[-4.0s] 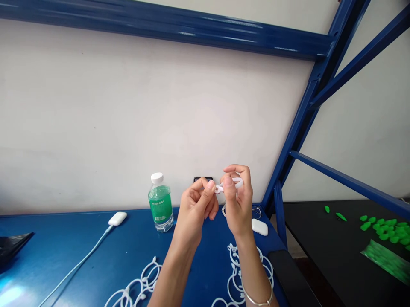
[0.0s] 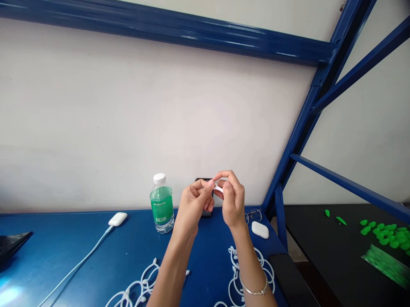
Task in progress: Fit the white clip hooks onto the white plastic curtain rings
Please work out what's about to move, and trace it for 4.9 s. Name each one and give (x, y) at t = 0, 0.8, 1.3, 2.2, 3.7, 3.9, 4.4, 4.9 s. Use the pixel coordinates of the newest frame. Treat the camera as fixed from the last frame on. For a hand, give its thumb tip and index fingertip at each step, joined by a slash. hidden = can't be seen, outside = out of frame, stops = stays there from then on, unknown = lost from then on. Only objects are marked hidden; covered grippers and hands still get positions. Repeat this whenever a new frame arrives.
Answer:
white plastic curtain ring: (220, 188) (221, 194) (202, 213) hidden hidden hidden hidden hidden
white plastic curtain ring: (221, 305) (221, 305) (221, 305) outside (225, 181) (231, 184) (241, 185) (240, 191)
left hand: (219, 180)/(211, 194) (222, 187)/(213, 199) (193, 205)/(185, 217) (183, 265)/(184, 257) (203, 176)/(204, 181) (222, 183)/(211, 172) (229, 188)/(219, 181) (223, 195)/(213, 178)
right hand: (224, 182)/(214, 182) (223, 190)/(215, 188) (220, 192)/(216, 178) (211, 272)/(212, 278) (219, 175)/(206, 168) (224, 174)/(209, 171) (232, 172)/(207, 164) (224, 184)/(204, 176)

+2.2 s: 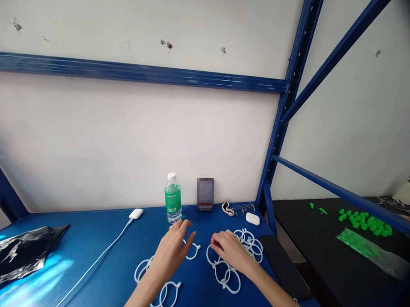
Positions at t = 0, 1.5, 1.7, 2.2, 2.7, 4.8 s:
white plastic curtain ring: (215, 254) (211, 162) (213, 163) (217, 163) (216, 165) (214, 165)
left hand: (192, 231)/(192, 230) (204, 167)/(205, 172) (215, 170)/(209, 166) (219, 173)/(214, 172) (216, 177)/(211, 170) (214, 172)/(214, 168)
right hand: (212, 243)/(213, 248) (213, 165)/(206, 162) (215, 164)/(207, 163) (220, 162)/(206, 159) (215, 168)/(204, 164) unknown

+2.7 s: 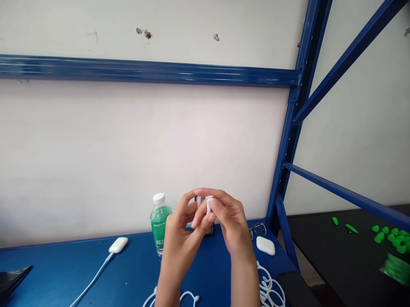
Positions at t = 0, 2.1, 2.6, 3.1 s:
white plastic curtain ring: (209, 207) (206, 199) (207, 201) (158, 203)
left hand: (214, 210)/(206, 195) (211, 199)/(211, 191) (209, 196)/(210, 195) (163, 195)/(167, 193)

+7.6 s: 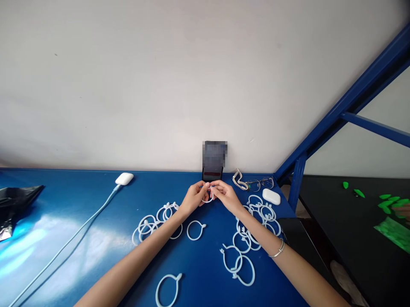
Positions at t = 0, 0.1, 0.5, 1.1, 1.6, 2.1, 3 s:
left hand: (211, 183)/(209, 191) (212, 184)/(210, 189) (218, 196)/(213, 188) stops

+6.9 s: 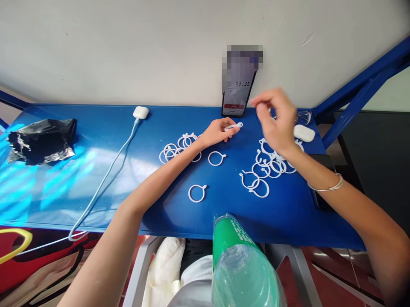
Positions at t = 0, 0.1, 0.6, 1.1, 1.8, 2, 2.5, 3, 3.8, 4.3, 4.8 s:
white plastic curtain ring: (233, 127) (234, 128) (233, 131) (234, 131) (236, 129) (236, 128) (236, 129) (236, 130) (238, 135) (236, 136) (236, 138)
left hand: (241, 128)/(235, 130) (242, 128)/(235, 132) (238, 130)/(234, 136) (237, 130)/(235, 137) (245, 131)/(244, 125) (245, 131)/(244, 126) (244, 131)/(243, 129) (241, 122)/(236, 132) (242, 129)/(234, 142) (244, 135)/(230, 144) (243, 137)/(231, 146)

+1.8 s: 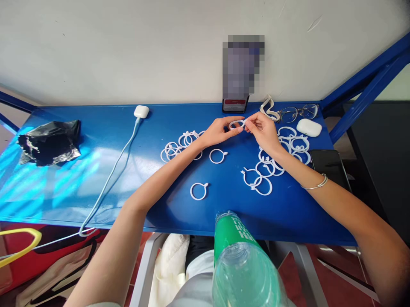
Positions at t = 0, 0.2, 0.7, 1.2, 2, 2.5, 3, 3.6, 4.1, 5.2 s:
white plastic curtain ring: (237, 125) (237, 125) (237, 125) (237, 126) (239, 132) (237, 133) (237, 135) (237, 135) (237, 133) (237, 129)
left hand: (246, 127)/(245, 121) (246, 127)/(246, 122) (245, 127)/(244, 125) (241, 118)/(238, 128) (243, 126)/(235, 139) (244, 131)/(231, 141) (244, 133)/(232, 143) (245, 133)/(231, 143) (246, 129)/(232, 140) (244, 123)/(237, 130)
right hand: (244, 120)/(247, 125) (245, 120)/(247, 126) (244, 122)/(247, 127) (241, 122)/(245, 126) (246, 127)/(243, 134) (241, 131)/(240, 136) (241, 134)/(240, 141) (241, 133)/(240, 141) (242, 128)/(240, 139) (244, 124)/(240, 120)

